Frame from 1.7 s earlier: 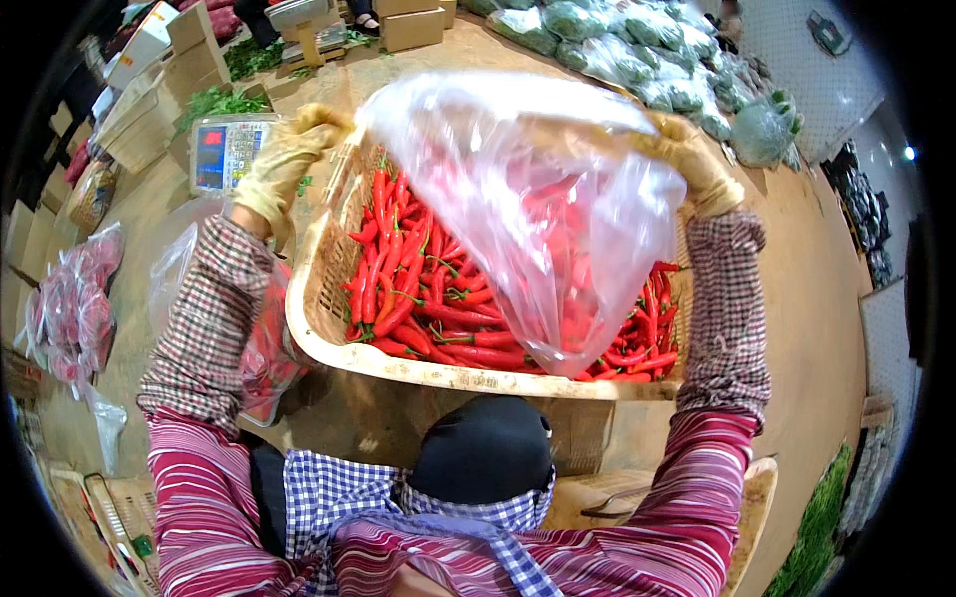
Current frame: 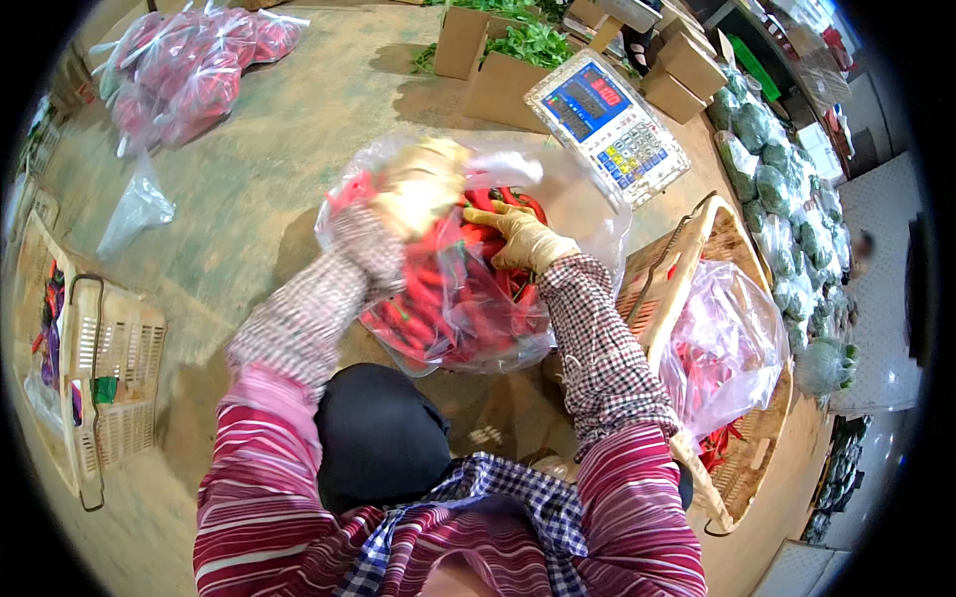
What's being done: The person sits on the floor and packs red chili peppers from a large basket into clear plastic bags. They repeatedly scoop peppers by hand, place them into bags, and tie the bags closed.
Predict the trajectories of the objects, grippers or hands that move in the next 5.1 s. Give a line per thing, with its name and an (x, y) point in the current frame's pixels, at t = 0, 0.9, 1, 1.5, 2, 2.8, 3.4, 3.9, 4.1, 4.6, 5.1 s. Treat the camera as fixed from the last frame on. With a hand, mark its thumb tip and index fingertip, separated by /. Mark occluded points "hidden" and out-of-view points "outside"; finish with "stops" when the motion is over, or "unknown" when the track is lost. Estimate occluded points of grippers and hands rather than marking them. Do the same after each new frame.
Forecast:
clear plastic bag full of red chilies: (456, 284) (469, 254) (470, 253) (515, 239) (515, 239) (515, 239) (515, 239) (515, 239) (515, 239) (464, 269) (470, 264)
clear plastic bag: (721, 346) (721, 346) (721, 346) (721, 346) (721, 346) (711, 371) (728, 370) stops
handful of red chili peppers: hidden (523, 203) (537, 202) (816, 196) (833, 382) (692, 365) stops
left hand: (474, 191)/(476, 158) (383, 152)/(383, 104) (389, 151)/(387, 99) (452, 145)/(436, 75) (661, 369)/(683, 353) (656, 342)/(659, 335) (642, 338)/(641, 340) (512, 209)/(571, 96) (385, 180)/(378, 110) (446, 122)/(454, 130) (434, 162)/(417, 80)
right hand: (499, 265)/(475, 219) (513, 251)/(511, 219) (522, 251)/(517, 214) (804, 175)/(816, 145) (836, 368)/(841, 344) (722, 386)/(742, 351) (772, 421)/(775, 420) (747, 295)/(734, 266) (491, 238)/(503, 226) (433, 255)/(449, 219) (518, 232)/(515, 205)

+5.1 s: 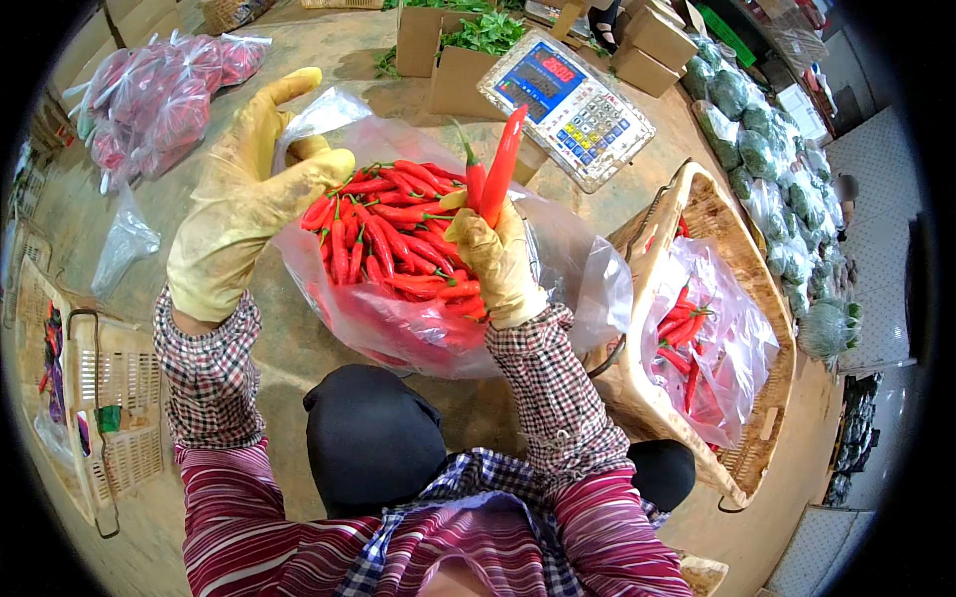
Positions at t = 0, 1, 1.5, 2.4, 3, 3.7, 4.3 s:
clear plastic bag full of red chilies: (418, 257) (404, 260) (417, 266) (465, 249) (422, 272) (412, 263) (391, 253)
small handful of red chili peppers: (490, 179) (448, 269) (521, 186) (748, 275) hidden hidden hidden
left hand: (340, 160)/(325, 85) (317, 206)/(302, 131) (339, 211)/(306, 114) (305, 215)/(291, 165) (329, 248)/(305, 153) (384, 121)/(422, 74) (271, 45)/(320, 23)
right hand: (463, 217)/(459, 191) (457, 278)/(457, 242) (487, 210)/(521, 163) (713, 297)/(734, 256) (624, 341)/(621, 267) (601, 215)/(590, 199) (557, 4)/(520, 8)

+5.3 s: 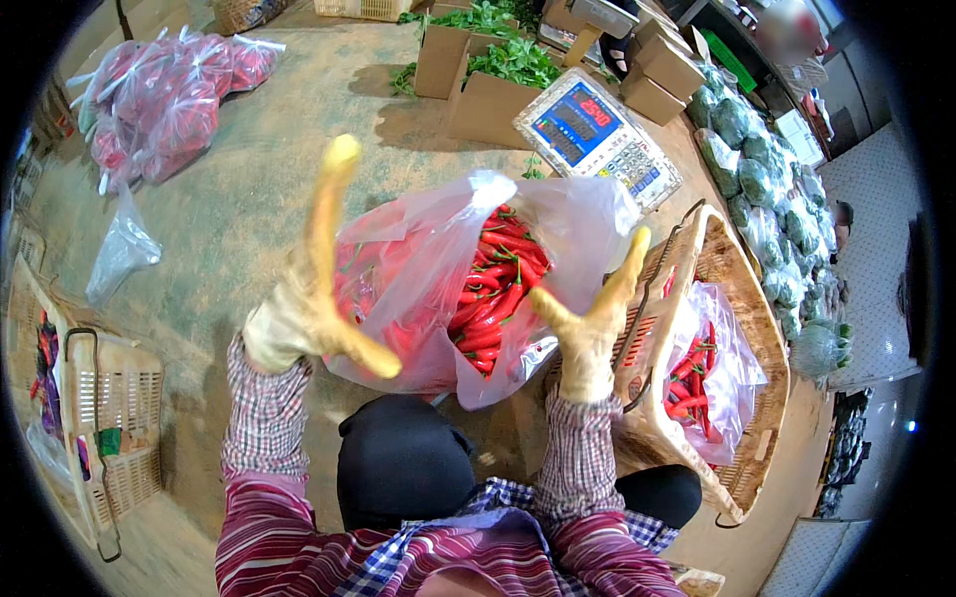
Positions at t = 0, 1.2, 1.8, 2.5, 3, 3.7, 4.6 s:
clear plastic bag full of red chilies: (463, 284) (469, 335) (458, 349) (439, 304) (424, 311) (442, 325) (432, 314)
left hand: (398, 374)/(343, 167) (475, 236)/(478, 232) (455, 262)/(496, 229) (390, 281)/(407, 308) (363, 311)/(376, 312) (462, 284)/(465, 277) (436, 311)/(437, 290)
right hand: (535, 295)/(644, 238) (519, 247)/(509, 190) (482, 258)/(457, 233) (565, 211)/(558, 241) (531, 244)/(527, 251) (482, 251)/(476, 218) (478, 240)/(465, 244)

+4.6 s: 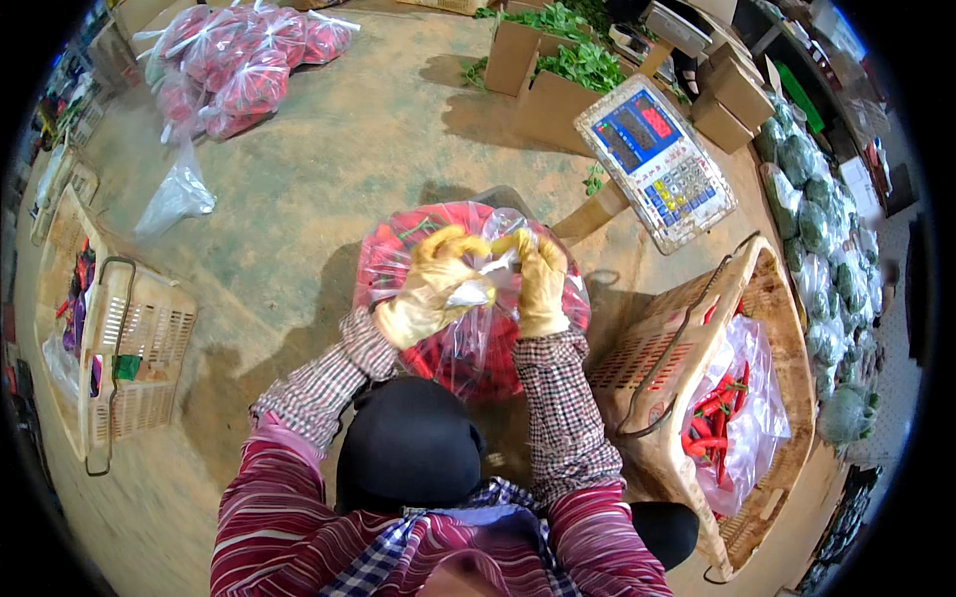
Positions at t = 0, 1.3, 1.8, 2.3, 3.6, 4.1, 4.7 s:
clear plastic bag full of red chilies: (471, 298) (309, 93) (369, 113) stops
clear plastic bag: (735, 415) (735, 415) (735, 415) (735, 415) (736, 431) (773, 469) (791, 450)
handful of red chili peppers: hidden hidden hidden hidden hidden (791, 496) (822, 463)
left hand: (476, 297)/(480, 276) (318, 57)/(334, 62) (328, 161)/(341, 166) (712, 376)/(741, 311) (719, 336)/(722, 316) (749, 361)/(746, 347) (761, 362)/(763, 337)
right hand: (530, 234)/(517, 237) (522, 325)/(517, 306) (454, 363)/(454, 342) (754, 448)/(812, 413) (727, 481)/(736, 467) (783, 502)/(792, 489) (812, 491)/(823, 461)

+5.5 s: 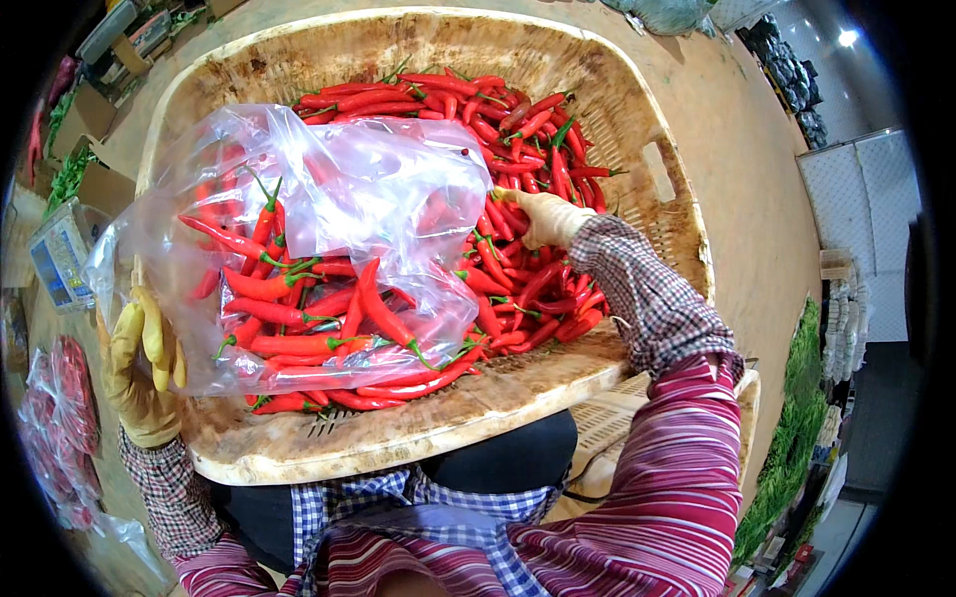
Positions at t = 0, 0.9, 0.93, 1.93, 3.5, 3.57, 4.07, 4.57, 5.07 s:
clear plastic bag: (314, 254) (259, 270) (253, 271) (231, 303) (304, 239) (310, 237) (312, 239) (266, 262) (219, 322)
handful of red chili peppers: hidden (704, 16) outside (220, 270) hidden hidden hidden hidden hidden
handful of red chili peppers: hidden hidden hidden hidden hidden hidden (588, 266) (748, 156) (239, 279)
left hand: (126, 315)/(139, 268) (116, 341)/(132, 255) (120, 334)/(133, 248) (121, 323)/(127, 251) (139, 355)/(115, 314) (147, 366)/(114, 323) (147, 375)/(115, 327) (143, 343)/(132, 279) (72, 409)/(77, 372)
right hand: (524, 251)/(500, 191) (785, 13)/outside outside (373, 307)/(369, 288) (588, 265)/(557, 194) (586, 265)/(554, 198) (596, 281)/(578, 250) (778, 221)/(716, 89) (484, 85)/(452, 101)

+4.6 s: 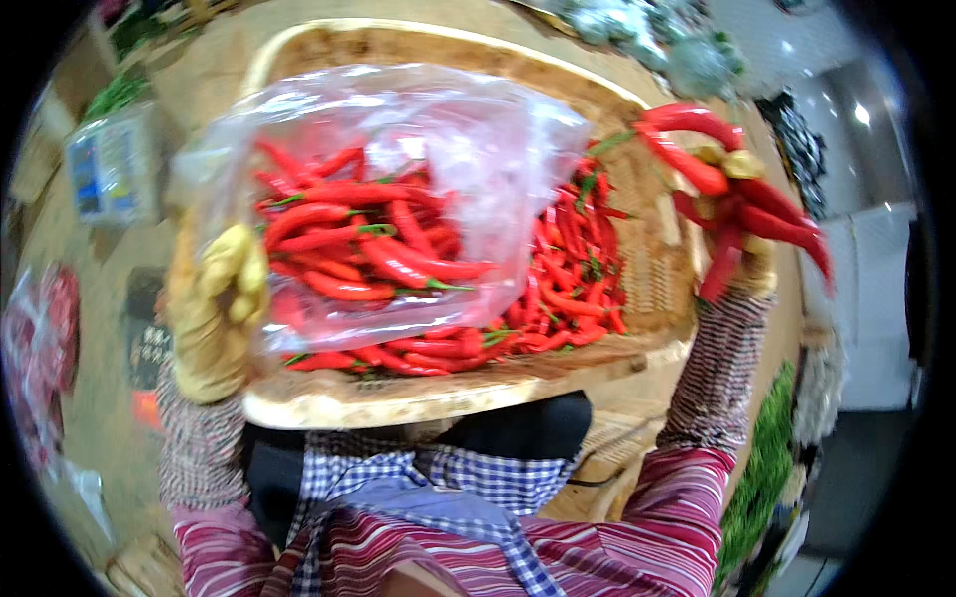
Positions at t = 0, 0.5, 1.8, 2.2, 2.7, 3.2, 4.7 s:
clear plastic bag: (388, 206) (368, 218) (372, 211) (387, 206) (380, 205) stops
handful of red chili peppers: (732, 194) (353, 216) hidden hidden hidden hidden hidden
handful of red chili peppers: hidden hidden (506, 283) (554, 252) (732, 225) (349, 222) hidden
left hand: (227, 249)/(216, 193) (112, 293)/(135, 255) (193, 302)/(170, 246) (224, 282)/(186, 218) (217, 251)/(211, 174) (109, 237)/(138, 222) (186, 229)/(218, 196)
right hand: (749, 237)/(719, 153) (582, 125)/(547, 129) (521, 326)/(519, 273) (556, 289)/(544, 263) (744, 239)/(726, 157) (552, 167)/(543, 132) (745, 235)/(746, 194)

